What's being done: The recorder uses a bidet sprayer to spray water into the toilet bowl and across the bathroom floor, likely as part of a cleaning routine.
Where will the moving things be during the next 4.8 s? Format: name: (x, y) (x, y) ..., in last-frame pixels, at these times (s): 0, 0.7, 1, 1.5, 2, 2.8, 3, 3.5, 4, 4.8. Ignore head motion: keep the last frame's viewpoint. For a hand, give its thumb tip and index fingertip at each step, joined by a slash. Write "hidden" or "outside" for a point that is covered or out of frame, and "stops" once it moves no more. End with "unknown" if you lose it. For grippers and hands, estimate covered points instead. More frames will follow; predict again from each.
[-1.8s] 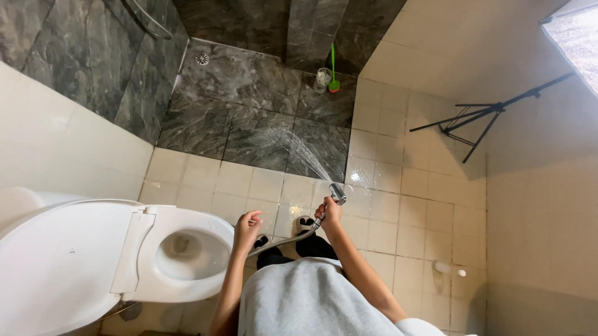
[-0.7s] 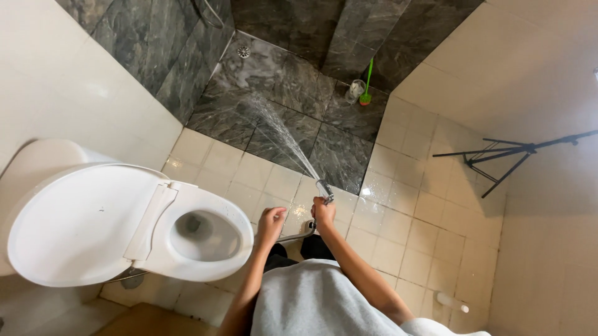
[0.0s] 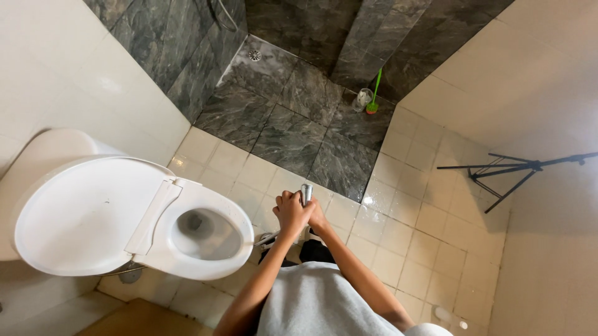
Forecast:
chrome bidet sprayer with hose: (306, 195) (282, 204) (278, 216) (274, 219) (264, 223) (264, 220) (268, 216) (376, 202) (377, 221) (368, 208)
left hand: (311, 204)/(301, 199) (286, 210)/(281, 213) (270, 222)/(266, 219) (239, 236)/(239, 232) (228, 239)/(228, 235) (222, 237)/(224, 232) (224, 235)/(226, 231) (238, 229)/(240, 225) (245, 223)/(247, 220) (239, 226)/(243, 221)
right hand: (296, 204)/(298, 201) (281, 215)/(284, 206) (282, 225)/(284, 216) (279, 223)/(280, 217) (268, 226)/(271, 220) (269, 224)/(271, 218) (272, 224)/(274, 214) (362, 198)/(363, 203) (367, 216)/(368, 221) (357, 206)/(359, 213)

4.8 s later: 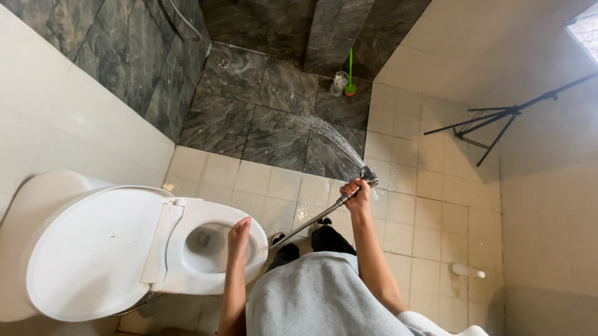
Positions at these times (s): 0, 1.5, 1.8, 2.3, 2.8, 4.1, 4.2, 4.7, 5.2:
chrome bidet sprayer with hose: (367, 177) (370, 163) (367, 160) (360, 157) (349, 154) (263, 201) (260, 206) (261, 196) (252, 156)
left hand: (248, 222)/(250, 218) (244, 225)/(247, 220) (242, 226)/(245, 221) (241, 227)/(243, 222) (239, 227)/(242, 222) (232, 239)/(234, 234) (231, 238)/(234, 233) (251, 206)/(256, 202) (257, 169)/(254, 167)
right hand: (357, 178)/(360, 184) (352, 168)/(356, 168) (350, 166)/(354, 165) (344, 165)/(347, 166) (334, 164)/(337, 164) (269, 209)/(269, 202) (267, 212)/(266, 205) (269, 201)/(268, 194) (257, 164)/(259, 158)

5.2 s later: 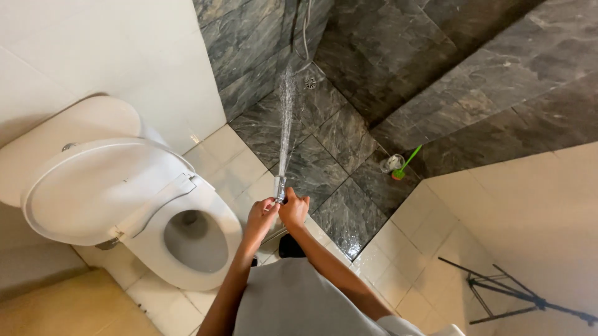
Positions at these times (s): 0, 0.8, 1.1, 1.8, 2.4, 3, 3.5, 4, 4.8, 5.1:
chrome bidet sprayer with hose: (280, 190) (288, 174) (290, 175) (223, 190) (63, 276) outside outside outside outside outside
left hand: (277, 205)/(275, 200) (231, 243)/(232, 235) (214, 261)/(216, 253) (175, 320)/(180, 310) outside outside (283, 328)/(287, 325) outside (312, 210)/(312, 200) (304, 211)/(307, 205)
right hand: (280, 199)/(284, 196) (285, 183)/(291, 182) (288, 184)/(292, 181) (215, 201)/(220, 201) (59, 290)/(72, 275) outside outside outside outside outside

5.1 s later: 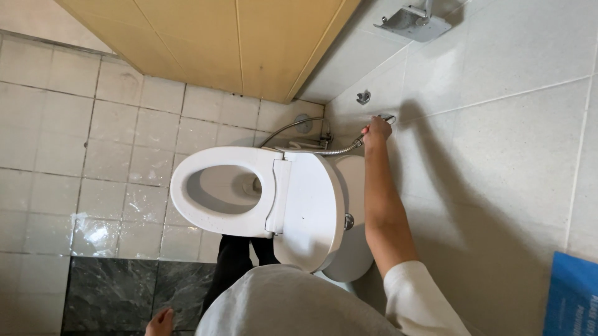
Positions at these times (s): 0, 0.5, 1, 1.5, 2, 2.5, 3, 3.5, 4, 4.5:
chrome bidet sprayer with hose: (383, 119) (393, 126) (404, 117) (427, 80) (424, 70) (435, 55) (435, 44) (402, 37) (325, 35) (322, 56)
left hand: (173, 303)/(172, 307) (160, 272)/(157, 270) (168, 237)/(166, 238) (193, 197)/(192, 197) (210, 198)/(208, 197) (219, 194)/(217, 193) (221, 184)/(219, 184) (205, 181)/(204, 180) (168, 183)/(168, 183) (153, 207)/(154, 208)
right hand: (373, 116)/(373, 118) (382, 122)/(383, 125) (393, 114)/(393, 118) (413, 79)/(413, 84) (410, 71)/(414, 78) (419, 56)/(423, 62) (419, 47)/(421, 52) (388, 41)/(396, 49) (314, 44)/(321, 48) (311, 59)/(317, 65)

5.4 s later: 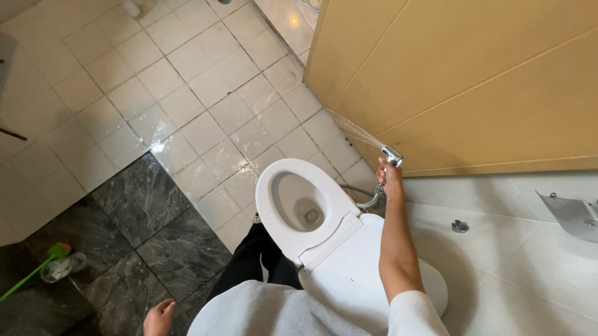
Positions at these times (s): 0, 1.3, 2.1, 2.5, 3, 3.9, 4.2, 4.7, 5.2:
chrome bidet sprayer with hose: (392, 157) (337, 103) (322, 85) (317, 85) (313, 85) (253, 101) (234, 108) (207, 105) (188, 110)
left hand: (176, 297)/(173, 294) (183, 272)/(181, 273) (203, 263)/(202, 265) (206, 256)/(206, 257) (207, 262)/(207, 263) (190, 286)/(191, 286) (177, 301)/(178, 300) (178, 313)/(180, 313) (173, 316)/(175, 316)
right hand: (380, 158)/(384, 164) (324, 110)/(330, 114) (314, 92)/(322, 94) (310, 92)/(318, 93) (307, 91)/(315, 91) (245, 111)/(253, 116) (228, 119)/(235, 126) (207, 120)/(216, 120) (189, 124)/(196, 120)

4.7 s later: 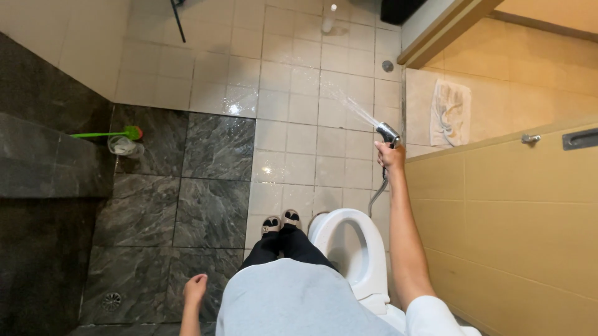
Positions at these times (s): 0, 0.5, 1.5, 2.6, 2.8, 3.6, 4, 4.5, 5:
chrome bidet sprayer with hose: (388, 134) (367, 126) (367, 134) (446, 204) (442, 212) (445, 239) (410, 251) (396, 252) (383, 247)
left hand: (208, 269)/(206, 269) (203, 270)/(201, 270) (208, 269)/(207, 270) (194, 250)/(194, 248) (187, 245)/(186, 243) (205, 209)/(203, 209) (201, 195)/(200, 196) unknown
right hand: (375, 143)/(384, 150) (356, 135)/(366, 137) (358, 139)/(360, 141) (440, 198)/(437, 206) (436, 206)/(434, 214) (444, 230)/(439, 234) (407, 240)/(406, 243) (395, 242)/(388, 244) (381, 240)/(377, 245)

